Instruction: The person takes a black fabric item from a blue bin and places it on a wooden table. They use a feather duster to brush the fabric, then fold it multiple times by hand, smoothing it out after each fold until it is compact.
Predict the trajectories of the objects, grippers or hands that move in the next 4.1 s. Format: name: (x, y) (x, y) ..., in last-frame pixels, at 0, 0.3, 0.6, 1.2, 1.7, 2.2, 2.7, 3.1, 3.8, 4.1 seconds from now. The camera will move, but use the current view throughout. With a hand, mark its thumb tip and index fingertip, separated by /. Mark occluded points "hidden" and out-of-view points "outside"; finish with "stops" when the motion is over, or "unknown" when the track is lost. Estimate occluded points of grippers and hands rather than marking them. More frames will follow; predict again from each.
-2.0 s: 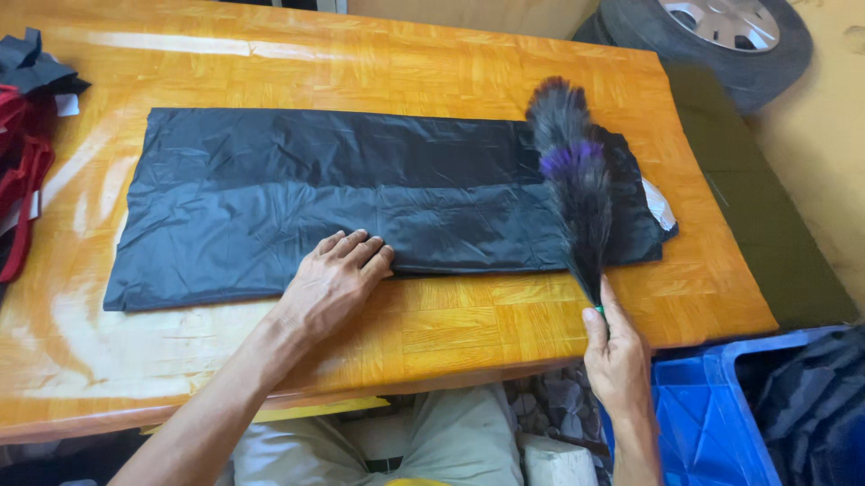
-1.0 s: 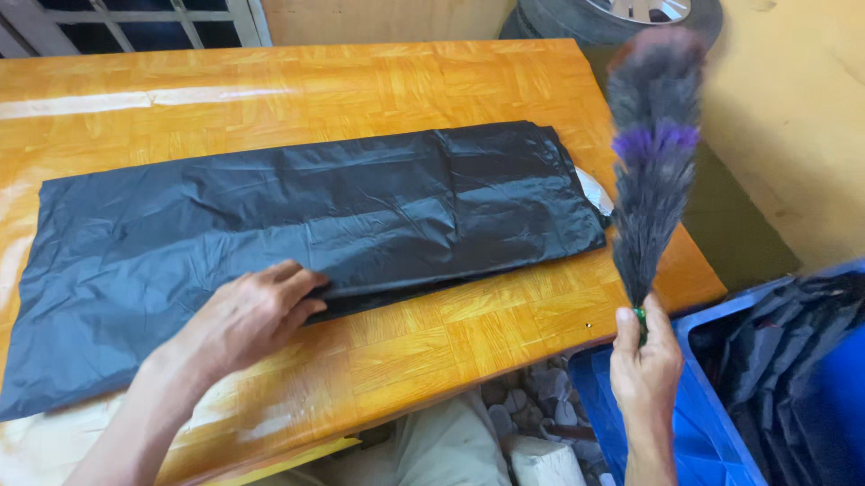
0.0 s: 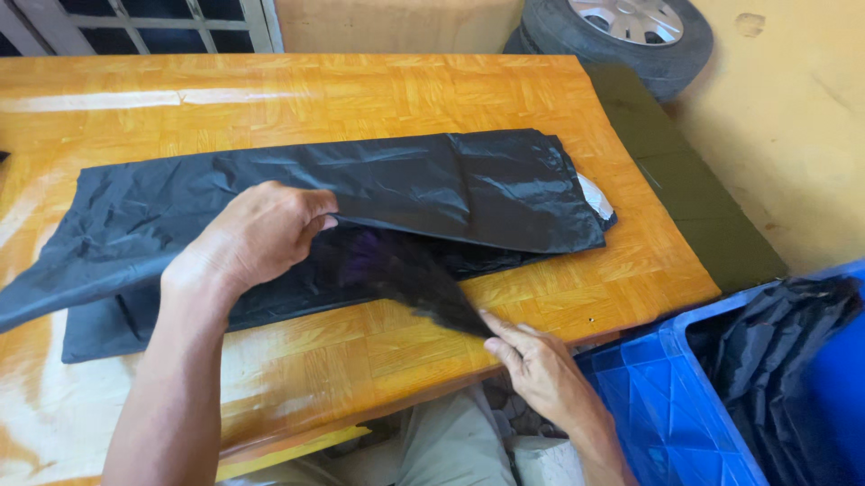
feather duster with green handle: (412, 281) (559, 254) (440, 254) (282, 298) (459, 246) (660, 208) (606, 195) (434, 201) (329, 184) (598, 184)
left hand: (324, 228)/(312, 234) (302, 229)/(314, 233) (309, 186)/(327, 184) (321, 177)/(343, 178) (322, 183)/(331, 192) (349, 268)/(350, 264) (363, 294)/(372, 263) (349, 316)/(297, 263) (295, 326)/(240, 272) (312, 308)/(323, 266)
right hand: (493, 352)/(486, 321) (569, 323)/(579, 297) (496, 348)/(498, 307) (364, 366)/(348, 322) (514, 337)/(512, 298) (642, 322)/(664, 295) (624, 280)/(630, 258) (500, 297)/(489, 262) (424, 277)/(410, 236) (607, 271)/(616, 245)

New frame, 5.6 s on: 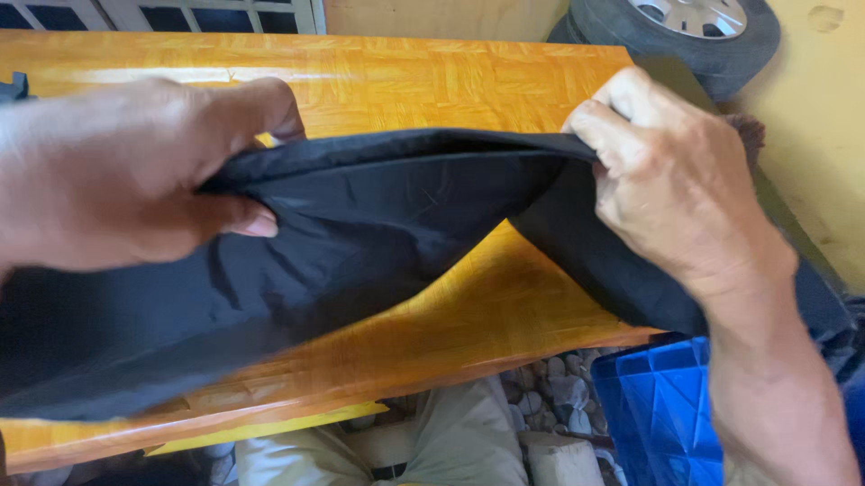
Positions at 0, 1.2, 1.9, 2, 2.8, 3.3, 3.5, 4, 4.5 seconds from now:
black fabric garment: (399, 223) (367, 235) (368, 245) (374, 244) (363, 231) stops
left hand: (270, 231)/(272, 165) (319, 162)/(330, 157) (329, 166)/(328, 169) (339, 164)/(338, 166) (291, 210)/(244, 168) (266, 194)/(244, 167) (263, 188)/(241, 163) (298, 201)/(289, 169) (309, 210)/(276, 175)
right hand: (614, 151)/(597, 154) (480, 168)/(482, 149) (366, 219)/(378, 181) (354, 230)/(368, 188) (340, 237)/(356, 191) (275, 225)/(283, 183) (272, 228)/(283, 182) (280, 233)/(285, 184) (298, 237)/(300, 174)

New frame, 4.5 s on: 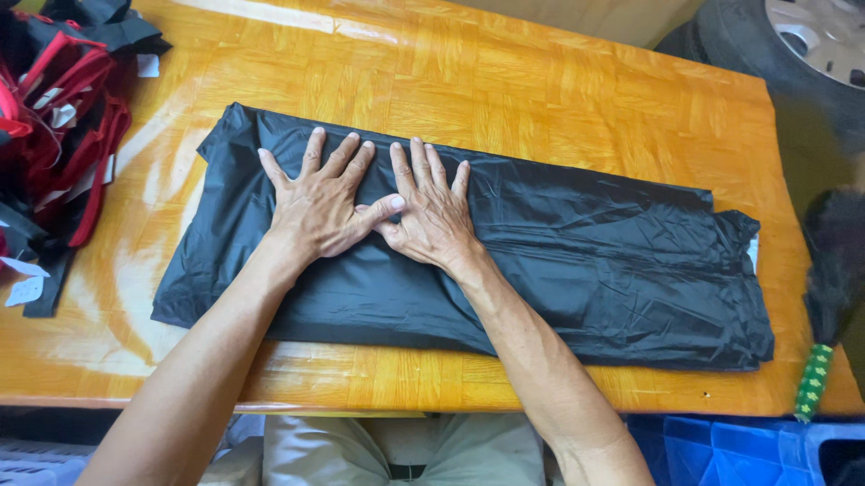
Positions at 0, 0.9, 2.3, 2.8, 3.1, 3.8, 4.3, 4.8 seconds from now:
left hand: (406, 206)/(372, 155) (414, 230)/(394, 171) (416, 335)/(399, 223) (390, 255)/(378, 208) (365, 192)/(335, 157) (341, 153)/(301, 118) (341, 156)/(266, 108) (342, 154)/(281, 106)
right hand: (381, 228)/(396, 158) (413, 255)/(430, 206) (449, 330)/(469, 265) (368, 209)/(377, 169) (371, 207)/(377, 166) (358, 215)/(379, 161) (345, 222)/(389, 159) (347, 219)/(392, 155)

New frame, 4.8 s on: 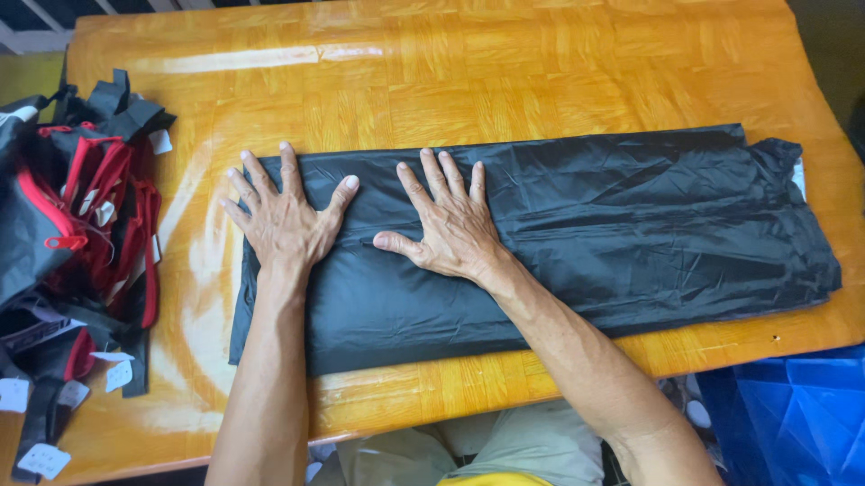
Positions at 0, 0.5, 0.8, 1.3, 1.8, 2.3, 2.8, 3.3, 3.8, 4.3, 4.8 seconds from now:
left hand: (354, 188)/(284, 155) (358, 188)/(293, 163) (357, 192)/(293, 162) (354, 190)/(291, 165) (362, 194)/(290, 158) (438, 290)/(366, 228) (389, 300)/(320, 244) (251, 319)/(228, 326) (245, 340)/(227, 365) (427, 243)/(382, 195) (437, 250)/(395, 199)
right hand: (374, 250)/(400, 176) (380, 251)/(403, 177) (380, 252)/(403, 174) (382, 247)/(402, 178) (382, 247)/(400, 179) (385, 247)/(397, 180) (380, 243)/(400, 177) (381, 243)/(401, 178) (369, 249)/(386, 179) (391, 217)/(397, 172) (544, 180)/(568, 142)

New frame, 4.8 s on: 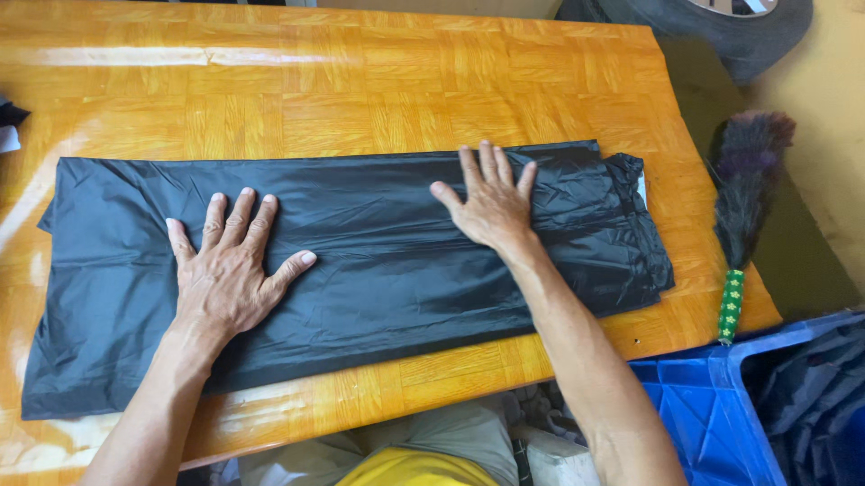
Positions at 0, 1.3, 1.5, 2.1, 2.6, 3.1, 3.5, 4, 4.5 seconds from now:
black fabric garment: (358, 259) (358, 259) (325, 255) (317, 264) stops
left hand: (315, 260)/(277, 207) (448, 262)/(419, 187) (447, 262)/(417, 187) (448, 262)/(418, 188) (449, 263)/(419, 187) (446, 263)/(420, 187) (438, 260)/(420, 186) (446, 262)/(421, 187) (444, 263)/(421, 188)
right hand: (432, 192)/(460, 157) (543, 163)/(573, 145) (608, 140)/(611, 124) (573, 145)/(585, 132) (571, 145)/(580, 129) (494, 195)/(534, 164) (423, 296)/(447, 225) (610, 254)/(629, 223) (513, 332)/(527, 262)

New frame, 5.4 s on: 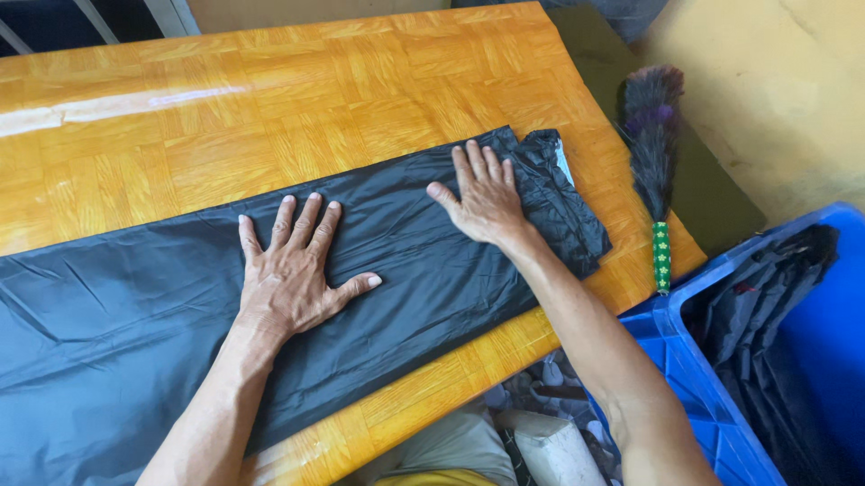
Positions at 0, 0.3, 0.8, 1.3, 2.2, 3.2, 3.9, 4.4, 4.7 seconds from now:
left hand: (381, 289)/(339, 214) (383, 288)/(339, 215) (382, 288)/(338, 215) (383, 288)/(338, 214) (383, 288)/(341, 215) (304, 250)/(269, 209) (205, 268)/(155, 228) (186, 265)/(152, 226) (187, 267)/(153, 227)
right hand: (431, 196)/(457, 162) (446, 184)/(473, 155) (461, 167)/(495, 145) (432, 176)/(463, 148) (510, 212)/(521, 178) (324, 226)/(325, 186) (313, 234)/(327, 185) (259, 207)/(280, 191) (252, 185)/(293, 191)

